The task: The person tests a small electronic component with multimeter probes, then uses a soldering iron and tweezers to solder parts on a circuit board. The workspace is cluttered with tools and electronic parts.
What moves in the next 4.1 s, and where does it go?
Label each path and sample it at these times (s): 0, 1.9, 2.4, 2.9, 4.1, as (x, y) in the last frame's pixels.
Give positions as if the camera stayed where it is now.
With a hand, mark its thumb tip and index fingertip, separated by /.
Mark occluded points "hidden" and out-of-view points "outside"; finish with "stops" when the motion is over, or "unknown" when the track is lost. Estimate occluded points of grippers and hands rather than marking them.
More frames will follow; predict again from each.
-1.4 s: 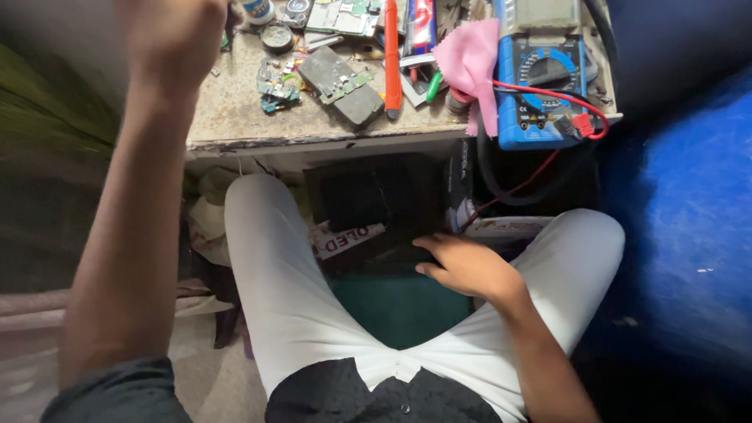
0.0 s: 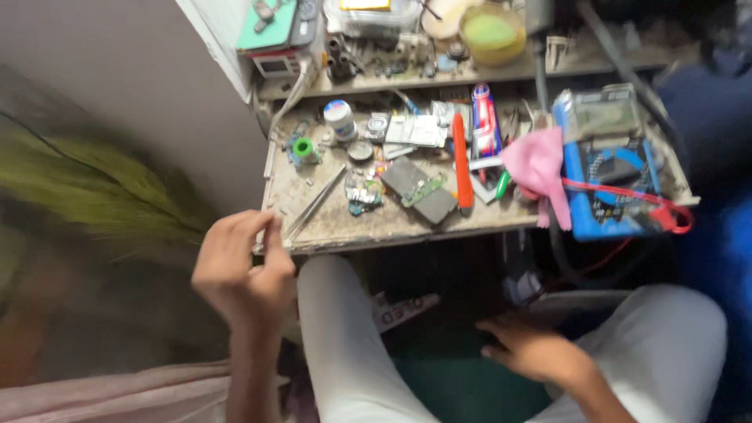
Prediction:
left hand: (276, 218)/(270, 217) (226, 188)/(215, 195) (224, 199)/(209, 204) (230, 233)/(214, 239) outside

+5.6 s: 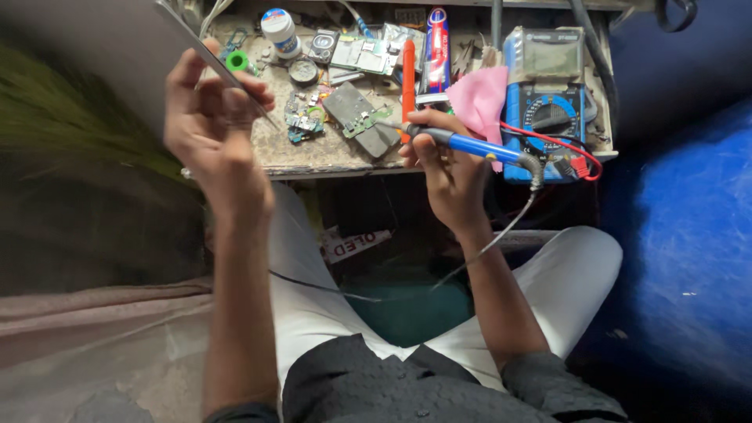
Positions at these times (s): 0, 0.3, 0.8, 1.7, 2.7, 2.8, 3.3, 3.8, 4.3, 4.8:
metal tweezers: (216, 63) (291, 68) (318, 75) (319, 87) (321, 94) (322, 95) (322, 94) (327, 90) (346, 90) (346, 85)
left hand: (243, 89)/(226, 62) (315, 81)/(303, 60) (326, 116)/(321, 80) (342, 97)/(328, 79) (342, 100)/(332, 90) (343, 100)/(335, 90) (346, 101)/(330, 85) (352, 101)/(334, 95) (364, 102)/(343, 97) (364, 106)/(354, 97)
right hand: (421, 140)/(415, 120) (412, 132)/(408, 119) (415, 117)/(412, 107) (421, 135)/(418, 122) stops

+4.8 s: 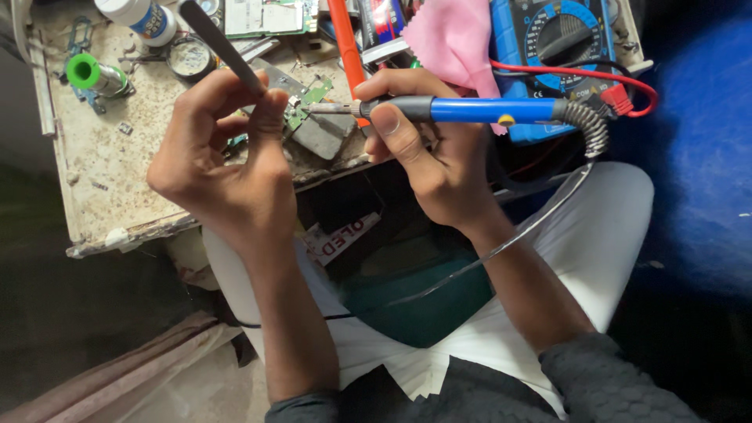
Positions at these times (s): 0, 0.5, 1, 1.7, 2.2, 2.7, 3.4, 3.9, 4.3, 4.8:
blue soldering iron: (442, 109) (440, 108) (440, 97) (436, 113) (438, 128) (440, 127) (445, 121) stops
metal tweezers: (233, 59) (225, 71) (228, 68) (236, 74) (234, 71) (238, 80) (246, 77) stops
left hand: (278, 84)/(254, 76) (264, 92)/(248, 75) (263, 86)/(251, 86) (265, 88)/(250, 89) (264, 88)/(242, 87) (263, 89)/(245, 87) (269, 90)/(254, 101) stops
right hand: (380, 111)/(367, 101) (380, 110)/(367, 97) (381, 101)/(365, 87) (379, 108)/(365, 96) (374, 118)/(394, 96) (406, 114)/(408, 112) (409, 103)/(414, 105) (407, 102)/(413, 110) (411, 96)/(416, 102) (410, 95)/(414, 102)

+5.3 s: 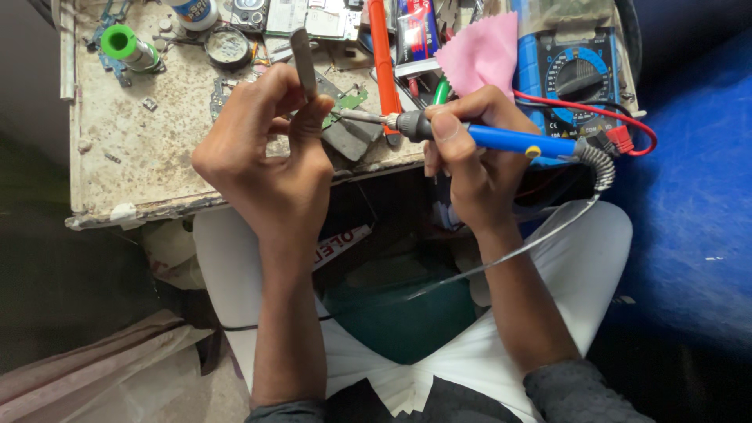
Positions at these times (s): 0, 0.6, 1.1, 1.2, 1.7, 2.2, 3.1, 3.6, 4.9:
blue soldering iron: (475, 135) (505, 113) outside outside outside outside outside outside (479, 173)
metal tweezers: (305, 73) (312, 65) (321, 84) (323, 84) (325, 78) (326, 76) (324, 78) (323, 76) (316, 72)
small round metal tin: (227, 47) (227, 47) (227, 47) (227, 47) (227, 47) (227, 47) (210, 29) (217, 45) (217, 45)
left hand: (322, 87)/(312, 91) (318, 93)/(309, 81) (318, 103)/(297, 75) (315, 102)/(294, 74) (305, 112)/(295, 70) (304, 112)/(295, 71) (306, 112)/(293, 70) (310, 107)/(295, 73) (321, 90)/(310, 87)
right hand: (445, 111)/(446, 120) (476, 93)/(472, 97) outside outside outside outside outside outside (449, 166)/(447, 150)

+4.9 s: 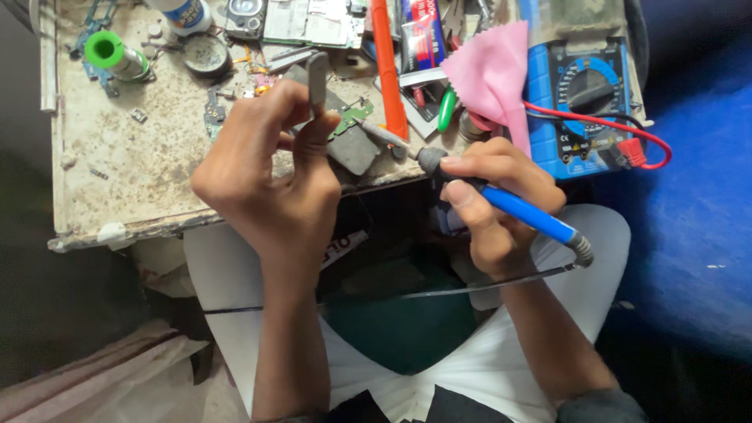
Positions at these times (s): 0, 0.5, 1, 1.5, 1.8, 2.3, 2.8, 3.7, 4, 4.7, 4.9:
blue soldering iron: (486, 194) (498, 178) (511, 173) (513, 172) (511, 170) (507, 173) (500, 180) (463, 222) (449, 233) (441, 244) (448, 248)
metal tweezers: (317, 89) (326, 94) (323, 94) (325, 94) (325, 94) (328, 94) (330, 90) (326, 94) (327, 92) stops
right hand: (456, 186)/(453, 169) (477, 153)/(469, 151) (492, 127)/(482, 162) (497, 128)/(482, 163) (492, 129)/(482, 162) (490, 131)/(482, 162) (474, 141)/(473, 159) (426, 207)/(428, 189) (427, 219)/(408, 210) (424, 232)/(395, 214) (421, 233)/(394, 214)

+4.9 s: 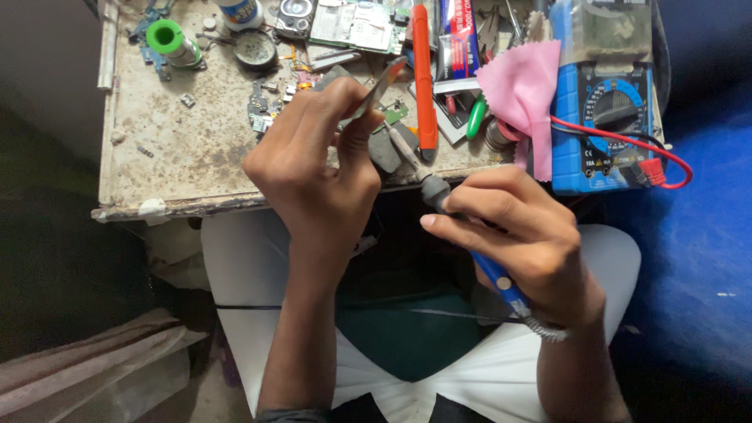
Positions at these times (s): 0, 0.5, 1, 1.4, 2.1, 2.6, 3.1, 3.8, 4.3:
blue soldering iron: (475, 244) (467, 241) (468, 237) (481, 236) (501, 218) (494, 217) (510, 206) (496, 221) (485, 226)
right hand: (448, 230)/(426, 209) (451, 241)/(425, 210) (432, 219)/(450, 200) (433, 206)/(469, 194) (462, 186)/(485, 190) (464, 184)/(479, 181) (483, 173)/(483, 178) (453, 208)/(472, 177) (445, 218)/(455, 190)

